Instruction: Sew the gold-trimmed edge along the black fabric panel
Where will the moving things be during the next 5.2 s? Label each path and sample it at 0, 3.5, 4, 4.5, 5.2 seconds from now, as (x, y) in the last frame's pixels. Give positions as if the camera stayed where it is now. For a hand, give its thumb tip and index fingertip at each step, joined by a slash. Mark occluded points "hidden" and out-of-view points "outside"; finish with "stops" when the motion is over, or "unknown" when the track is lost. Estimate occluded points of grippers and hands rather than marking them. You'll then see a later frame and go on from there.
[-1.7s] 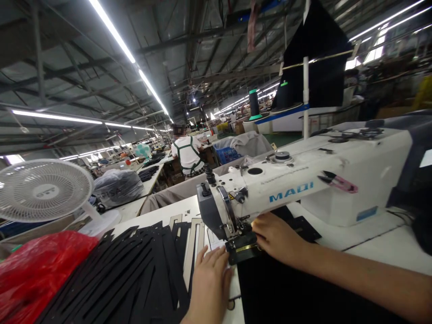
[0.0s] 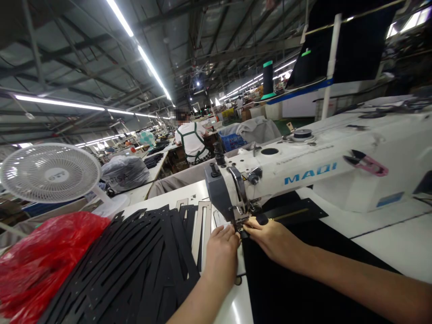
black fabric panel with gold zipper: hidden hidden hidden (336, 316) outside

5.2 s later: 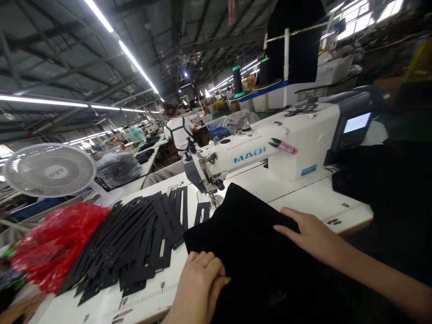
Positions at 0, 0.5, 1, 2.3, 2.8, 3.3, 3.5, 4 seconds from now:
black fabric panel with gold zipper: (250, 257) (285, 244) (281, 237) (363, 223) (288, 222) (283, 224) (280, 220) (283, 215)
left hand: (221, 280)/(221, 281) (270, 247)/(279, 243) (240, 269)/(239, 262) (276, 167)/(284, 167) (241, 237)/(239, 213) (259, 258)/(237, 206) (257, 251)/(234, 203) (256, 253)/(234, 203)
right hand: (275, 221)/(276, 221) (304, 204)/(304, 204) (325, 190)/(320, 186) unknown

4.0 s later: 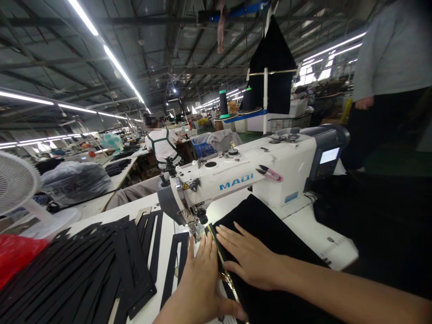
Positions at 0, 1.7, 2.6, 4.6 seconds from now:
black fabric panel with gold zipper: (277, 257) (277, 271) (268, 266) (263, 244)
black slotted trim strip: (175, 268) hidden (215, 297) (208, 277)
right hand: (232, 244)/(222, 224) (239, 263)/(226, 250) (225, 275)/(212, 252) (215, 261)/(208, 241)

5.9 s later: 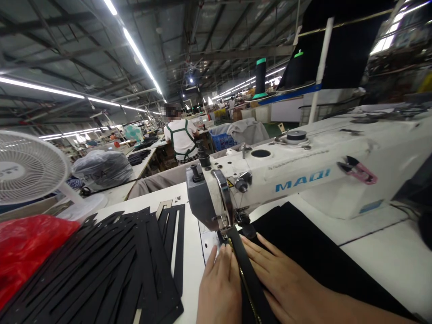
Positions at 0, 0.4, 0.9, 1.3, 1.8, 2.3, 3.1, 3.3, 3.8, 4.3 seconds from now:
black fabric panel with gold zipper: (304, 261) (302, 260) (303, 266) (300, 267) (296, 261) (319, 294) (321, 290) (306, 269) (289, 245) (290, 239)
black slotted trim strip: (248, 279) (247, 277) (246, 284) (245, 285) (246, 280) (246, 289) (250, 286) (244, 272) (236, 246) (233, 244)
left hand: (235, 274)/(237, 252) (232, 270)/(237, 253) (232, 271)/(240, 252) (230, 265)/(242, 252) (225, 264)/(239, 249) outside/(252, 307) (231, 305)/(249, 302) (228, 289)/(245, 285) (221, 267)/(238, 255) (217, 267)/(220, 271)

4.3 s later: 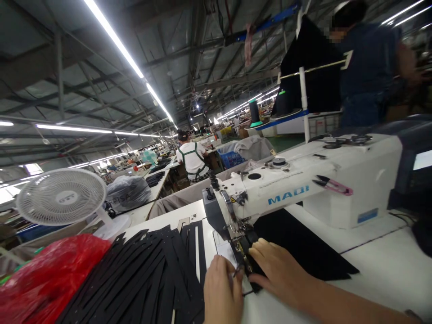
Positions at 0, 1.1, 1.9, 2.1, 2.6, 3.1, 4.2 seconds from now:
black fabric panel with gold zipper: (294, 245) (292, 249) (288, 247) (288, 244) (282, 239) (283, 235) (277, 230)
black slotted trim strip: (246, 252) (244, 251) (244, 254) (245, 253) (242, 248) (241, 247) (238, 245)
left hand: (233, 272)/(237, 275) (255, 293)/(263, 293) (242, 281)/(255, 278) (243, 274)/(254, 269) (243, 274)/(248, 271) (242, 267)/(247, 262) (234, 255)/(239, 255)

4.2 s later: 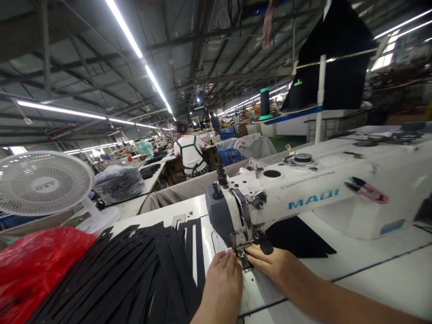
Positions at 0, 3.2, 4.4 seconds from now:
black fabric panel with gold zipper: (290, 238) (324, 319) outside
black slotted trim strip: (242, 252) (288, 250) (281, 238)
left hand: (238, 264)/(243, 263) (243, 283)/(249, 272) (244, 270)/(249, 266)
right hand: (251, 267)/(242, 264) (276, 286)/(272, 282) (257, 265)/(249, 266)

